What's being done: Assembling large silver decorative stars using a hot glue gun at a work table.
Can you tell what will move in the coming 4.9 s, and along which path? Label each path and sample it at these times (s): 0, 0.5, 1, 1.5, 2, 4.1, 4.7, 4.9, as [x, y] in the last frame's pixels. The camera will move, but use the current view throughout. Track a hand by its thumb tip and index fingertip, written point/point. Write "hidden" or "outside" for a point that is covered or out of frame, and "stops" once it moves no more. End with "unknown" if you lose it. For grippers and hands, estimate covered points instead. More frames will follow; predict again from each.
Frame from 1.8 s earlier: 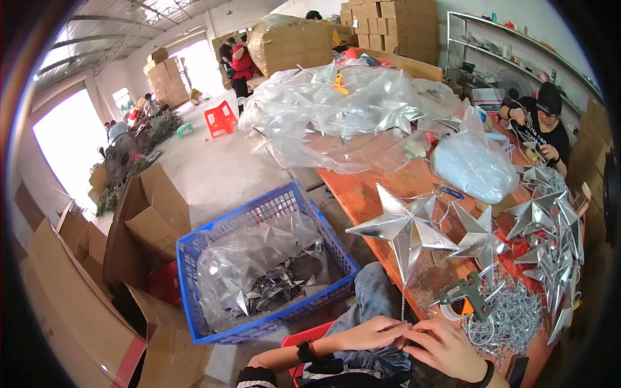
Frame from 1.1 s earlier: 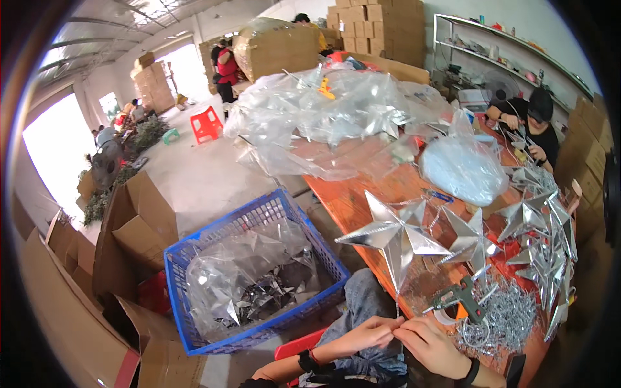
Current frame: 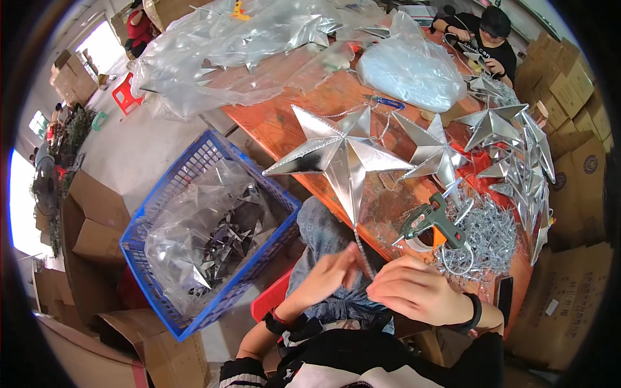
left hand: [351, 245]/[355, 274] [343, 201]/[328, 200] [345, 207]/[331, 197] [341, 188]/[345, 169] [342, 183]/[351, 161] [364, 210]/[339, 186] [292, 177]/[286, 159] [275, 173]/[280, 155]
right hand: [380, 303]/[370, 291] [402, 255]/[398, 246] [354, 137]/[356, 132] [350, 141]/[353, 138] [350, 144]/[350, 138] [465, 200]/[467, 197] [435, 242]/[443, 224] [435, 240]/[443, 222]

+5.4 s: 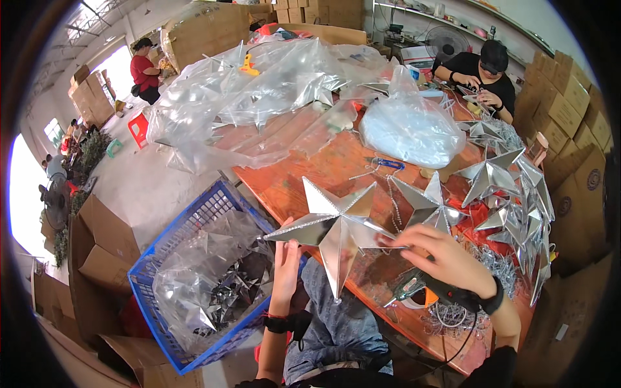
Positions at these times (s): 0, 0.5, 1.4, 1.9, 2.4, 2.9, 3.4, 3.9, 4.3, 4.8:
green hot glue gun: [419, 284] [419, 284] [419, 284] [419, 284] [419, 284] [424, 281] [433, 295] stops
left hand: [291, 241]/[287, 221] [304, 242]/[291, 220] [305, 241]/[291, 220] [304, 239]/[290, 219] [302, 230]/[291, 211] [327, 290]/[330, 278] [328, 306]/[333, 323] [362, 297]/[375, 308] [315, 280]/[333, 311] [346, 294]/[351, 288]
right hand: [408, 256]/[400, 243] [369, 231]/[353, 214] [368, 230]/[352, 215] [376, 225]/[365, 211] [458, 244]/[461, 250] [436, 298]/[447, 283] [431, 316]/[440, 299] [420, 321]/[432, 296] [421, 316]/[430, 303] [421, 315]/[430, 297]

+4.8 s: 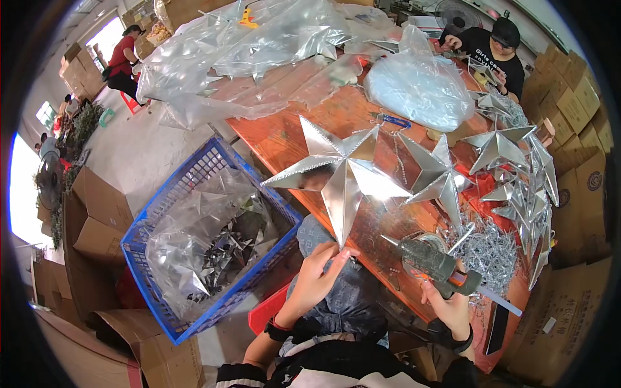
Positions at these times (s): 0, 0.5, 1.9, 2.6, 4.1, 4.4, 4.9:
green hot glue gun: [436, 265] [436, 265] [409, 245] [407, 207] [402, 168] [402, 170] [401, 185]
left hand: [347, 257]/[352, 250] [343, 257]/[361, 255] [342, 263]/[352, 266] [320, 266]/[325, 272] [284, 260]/[281, 251] [287, 262]/[284, 251] [289, 256]/[292, 249]
right hand: [425, 284]/[436, 265] [423, 285]/[433, 269] [407, 263]/[407, 253] [405, 225]/[409, 227] [400, 187]/[406, 189] [400, 190]/[405, 190] [401, 210]/[408, 191]

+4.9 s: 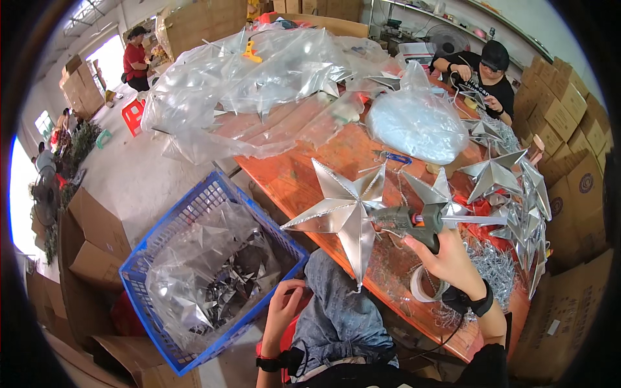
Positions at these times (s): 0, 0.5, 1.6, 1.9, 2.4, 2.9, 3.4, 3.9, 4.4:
large silver star with bead trim: [358, 204] [358, 203] [363, 211] [364, 215] [359, 216] [353, 225] [361, 203] stops
green hot glue gun: [409, 222] [438, 269] [432, 270] [433, 277] stops
left hand: [302, 292]/[304, 285] [355, 297]/[358, 299] [350, 339]/[358, 346] [354, 330]/[367, 335] [356, 325]/[367, 325] [357, 333]/[369, 339] [313, 269]/[320, 265] [352, 243]/[359, 223] [354, 238]/[360, 220]
right hand: [411, 245]/[415, 227] [444, 280]/[449, 272] [445, 306]/[455, 277] [451, 314]/[465, 284] [376, 348]/[365, 343] [397, 355]/[393, 351] [376, 202]/[376, 196] [364, 198]/[364, 193] [363, 202]/[364, 194]

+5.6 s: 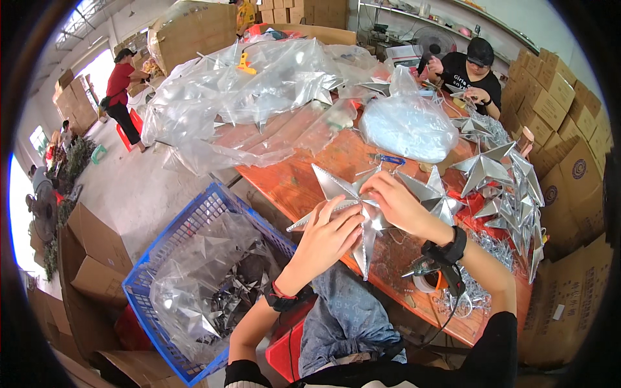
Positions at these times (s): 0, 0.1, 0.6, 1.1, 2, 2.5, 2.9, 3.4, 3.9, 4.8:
green hot glue gun: [431, 268] [431, 268] [436, 265] [444, 261] [460, 246] [451, 264] [438, 273] [424, 279] [430, 268] [437, 259]
left hand: [355, 233]/[360, 219] [355, 233]/[360, 218] [356, 283]/[341, 257] [346, 253]/[327, 240] [310, 238]/[308, 224] [379, 299]/[382, 287] [373, 294]/[382, 294] [371, 302]/[377, 308] [372, 319]/[373, 323] [358, 246]/[365, 243]
right hand: [372, 195]/[366, 190] [382, 189]/[377, 183] [455, 273]/[460, 266] [454, 275]/[454, 257] [459, 269]/[456, 267] [449, 284]/[445, 279] [438, 292]/[437, 279] [427, 295]/[425, 283] [430, 287]/[430, 276] [434, 282]/[435, 270]

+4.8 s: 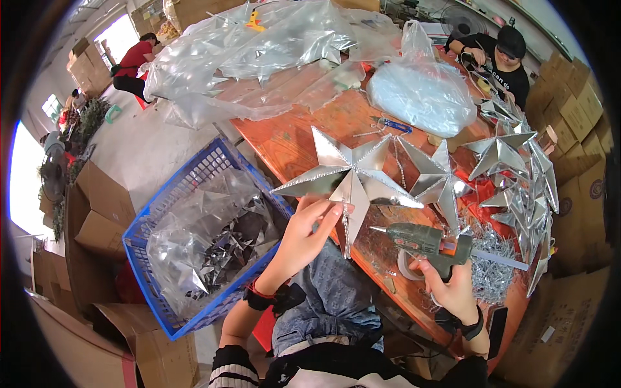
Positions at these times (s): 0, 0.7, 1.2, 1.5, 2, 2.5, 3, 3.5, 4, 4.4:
green hot glue gun: [429, 243] [432, 242] [434, 241] [430, 233] [424, 228] [411, 216] [410, 215] [415, 187] [411, 177] [411, 177]
left hand: [337, 211]/[347, 210] [347, 189]/[351, 182] [346, 182]/[350, 172] [350, 182]/[353, 174] [350, 184]/[353, 174] [314, 202]/[316, 189] [301, 207]/[299, 195] [302, 225]/[304, 218] [302, 230]/[304, 223] [299, 227]/[301, 222]
right hand: [420, 269]/[424, 256] [427, 260]/[426, 252] [427, 260]/[427, 253] [423, 257]/[422, 248] [417, 250]/[416, 244] [408, 239]/[409, 241] [408, 241]/[410, 230] [409, 215]/[412, 205] [407, 196]/[409, 210] [406, 199]/[408, 207]

